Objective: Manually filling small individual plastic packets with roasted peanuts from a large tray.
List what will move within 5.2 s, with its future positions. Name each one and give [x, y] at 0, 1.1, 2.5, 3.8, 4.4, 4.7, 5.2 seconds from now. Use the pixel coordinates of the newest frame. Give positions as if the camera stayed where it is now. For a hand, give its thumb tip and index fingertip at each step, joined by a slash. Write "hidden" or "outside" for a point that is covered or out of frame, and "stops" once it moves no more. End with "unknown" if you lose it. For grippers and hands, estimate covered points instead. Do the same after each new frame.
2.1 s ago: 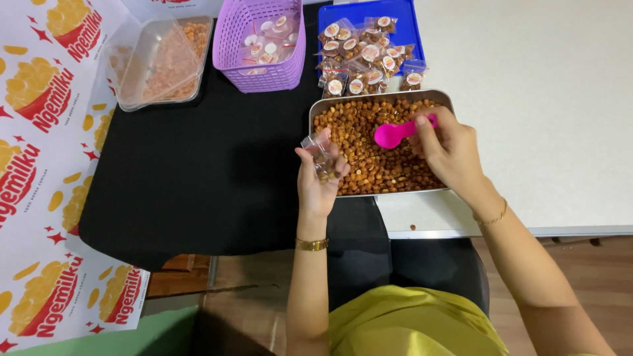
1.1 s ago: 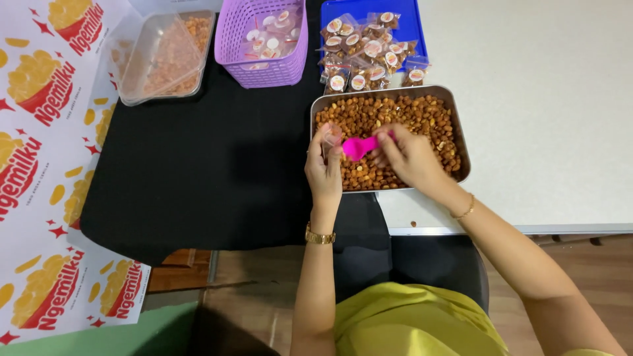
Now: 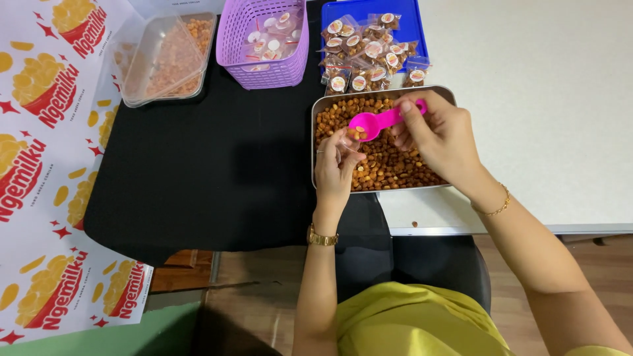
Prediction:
pink plastic measuring scoop: [382, 121] [432, 163] [389, 158] [427, 161] stops
small clear plastic packet: [345, 150] [352, 153] [370, 164] [403, 188] [411, 191] [410, 195] [412, 203]
left hand: [364, 154]/[345, 130] [336, 144]/[356, 134] [390, 161]/[363, 145] [404, 189]/[402, 170] [412, 197]/[405, 175] [401, 188]/[400, 180] [412, 196]/[410, 189]
right hand: [405, 105]/[395, 107] [438, 170]/[445, 160] [403, 172]/[393, 166] [393, 203]/[401, 185] [415, 196]/[417, 183] [419, 191]/[418, 184] [416, 197]/[416, 191]

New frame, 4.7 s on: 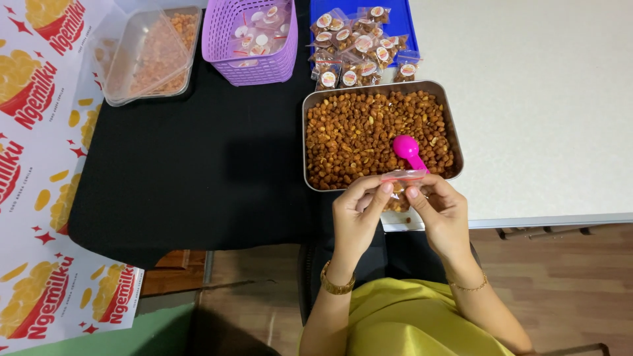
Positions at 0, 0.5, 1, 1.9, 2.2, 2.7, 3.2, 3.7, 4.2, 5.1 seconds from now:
small clear plastic packet: [401, 191] [403, 199] [400, 200] [406, 216] [399, 187] [402, 43] stops
small clear plastic packet: hidden hidden hidden hidden hidden hidden hidden [305, 26] [379, 167] [369, 239]
left hand: [391, 185]/[390, 176] [403, 192]/[400, 185] [403, 194]/[398, 200] [402, 208]/[395, 216] [385, 174]/[379, 180] [266, 45]/[268, 47] [274, 54]/[274, 57] [300, 63]/[301, 67] [369, 193]/[369, 192] [366, 239]/[382, 230]
right hand: [409, 187]/[409, 180] [407, 193]/[407, 187] [403, 201]/[403, 198] [417, 214]/[414, 215] [414, 177]/[414, 181] [410, 40]/[408, 37] [415, 61]/[413, 52] [399, 97]/[394, 86] [390, 164]/[396, 146] [382, 247]/[372, 246]

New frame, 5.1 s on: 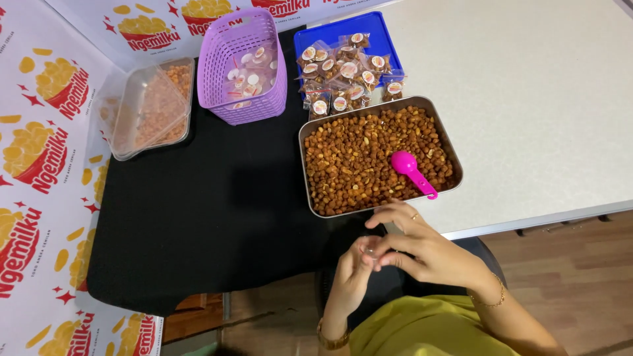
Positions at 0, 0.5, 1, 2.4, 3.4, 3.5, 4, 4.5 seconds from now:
pink plastic measuring scoop: [413, 173] [411, 173] [432, 129] [408, 132] [412, 137] [434, 141] [443, 143] [442, 153]
small clear plastic packet: [371, 253] [367, 257] [369, 256] [362, 170] [345, 169] [340, 170] [339, 171] [344, 170]
left hand: [368, 254]/[384, 242] [363, 262]/[378, 251] [371, 262]/[377, 242] [377, 178]/[354, 155] [362, 174]/[337, 157] [357, 174]/[334, 157] [352, 174]/[334, 156] [359, 174]/[340, 156]
right hand: [383, 261]/[374, 260] [433, 199]/[418, 186] [439, 129]/[438, 133] [435, 110]/[420, 116] [423, 133]/[415, 136] [441, 125]/[435, 135] [449, 127]/[444, 138] [454, 126]/[447, 148]

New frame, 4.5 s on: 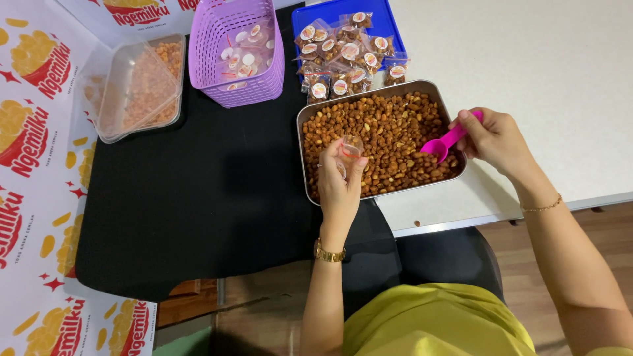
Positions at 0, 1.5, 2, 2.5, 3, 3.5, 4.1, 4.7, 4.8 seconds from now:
pink plastic measuring scoop: [449, 138] [389, 125] [378, 133] [411, 129] [448, 152] [440, 144] [396, 127] [379, 138] [384, 132]
left hand: [363, 159]/[344, 140] [376, 165]/[355, 145] [374, 161]/[353, 144] [362, 158]/[350, 142] [357, 159]/[351, 143] [367, 163]/[353, 140] [373, 164]/[356, 143] [368, 161]/[353, 143] [365, 160]/[352, 142]
right hand: [462, 111]/[454, 133] [395, 107]/[394, 117] [381, 125]/[380, 124] [416, 116]/[416, 121] [460, 131]/[451, 147] [461, 118]/[449, 134] [409, 109]/[407, 114] [382, 133]/[379, 127] [392, 129]/[387, 123]

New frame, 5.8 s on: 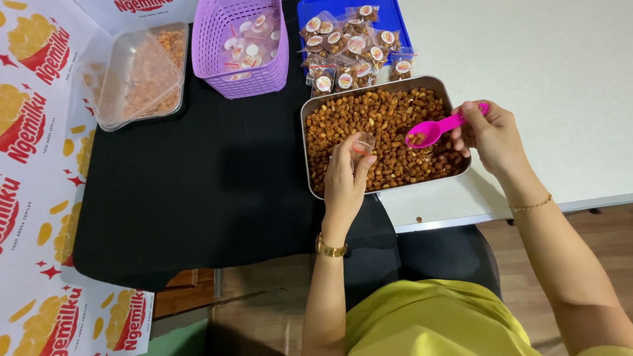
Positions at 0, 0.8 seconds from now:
pink plastic measuring scoop: [442, 126] [393, 129]
right hand: [465, 103]/[455, 118] [401, 119]/[397, 121]

